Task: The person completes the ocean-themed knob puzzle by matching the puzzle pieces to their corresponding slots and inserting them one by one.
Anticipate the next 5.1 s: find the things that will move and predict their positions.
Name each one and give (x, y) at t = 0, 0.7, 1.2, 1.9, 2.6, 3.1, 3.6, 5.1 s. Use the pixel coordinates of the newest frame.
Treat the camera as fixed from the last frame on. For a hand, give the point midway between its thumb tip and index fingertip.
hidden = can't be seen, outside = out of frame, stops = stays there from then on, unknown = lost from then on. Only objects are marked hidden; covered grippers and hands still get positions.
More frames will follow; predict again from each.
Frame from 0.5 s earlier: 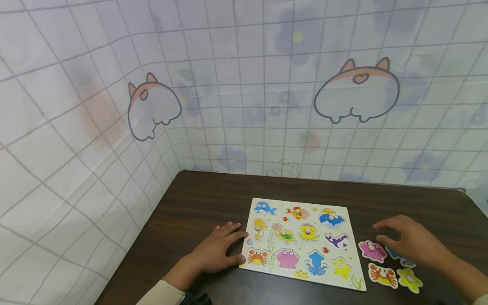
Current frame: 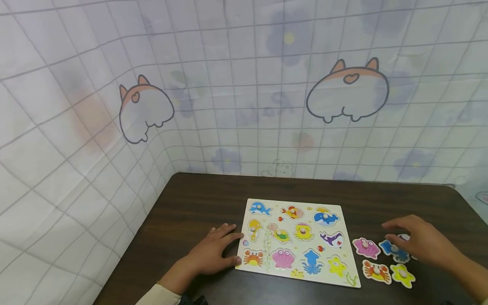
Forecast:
purple whale puzzle piece: (406, 241) (406, 241) (410, 245) (412, 245) (400, 234) (380, 235) (360, 236) (331, 240)
right hand: (377, 232) (394, 235) (401, 239) (407, 241) (397, 237) (376, 237) (357, 237) (330, 238)

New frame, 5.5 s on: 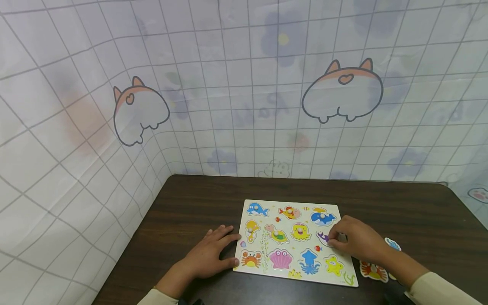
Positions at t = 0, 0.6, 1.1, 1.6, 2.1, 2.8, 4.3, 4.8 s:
orange crab puzzle piece: (374, 272) (374, 272) (374, 272) (374, 272) (374, 272) (372, 268) (319, 252) (301, 252)
right hand: (325, 239) (325, 240) (339, 244) (353, 251) (362, 263) (366, 267) (312, 250) (294, 250)

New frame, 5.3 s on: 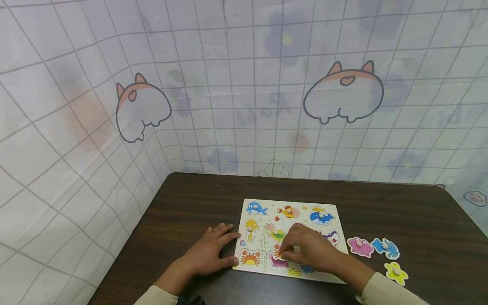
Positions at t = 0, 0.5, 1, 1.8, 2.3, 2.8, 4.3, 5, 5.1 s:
orange crab puzzle piece: (284, 252) (269, 255) (254, 258) (249, 258) stops
right hand: (278, 251) (264, 254) (252, 255) (247, 254) (252, 254) (273, 251) (331, 243) (349, 241) (349, 241)

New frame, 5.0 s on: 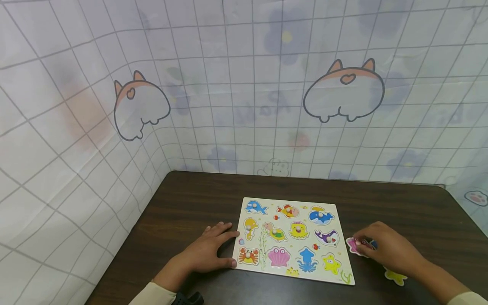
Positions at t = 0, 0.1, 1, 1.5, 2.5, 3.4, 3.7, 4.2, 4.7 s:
pink shell puzzle piece: (358, 246) (358, 246) (346, 246) (329, 246) (303, 252) (284, 256) (281, 256) stops
right hand: (348, 241) (349, 241) (338, 243) (321, 245) (295, 249) (280, 251) (276, 252) stops

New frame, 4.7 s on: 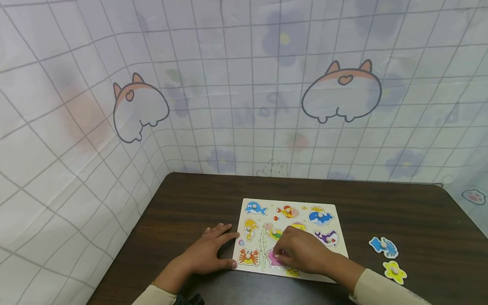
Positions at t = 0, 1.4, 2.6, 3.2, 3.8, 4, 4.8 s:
blue squid puzzle piece: (384, 247) (384, 247) (384, 247) (382, 246) (383, 246) (383, 245) (372, 246)
right hand: (274, 253) (321, 248) (356, 243) (368, 243) (374, 244) (375, 244) (363, 245)

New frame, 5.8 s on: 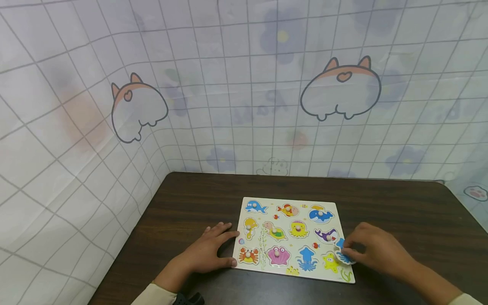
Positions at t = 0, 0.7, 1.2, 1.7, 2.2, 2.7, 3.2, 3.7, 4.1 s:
blue squid puzzle piece: (345, 252) (326, 254) (314, 256) (308, 258) stops
right hand: (338, 249) (322, 252) (310, 253) (303, 254) (300, 255) (301, 256) (312, 254) (327, 253) (341, 252)

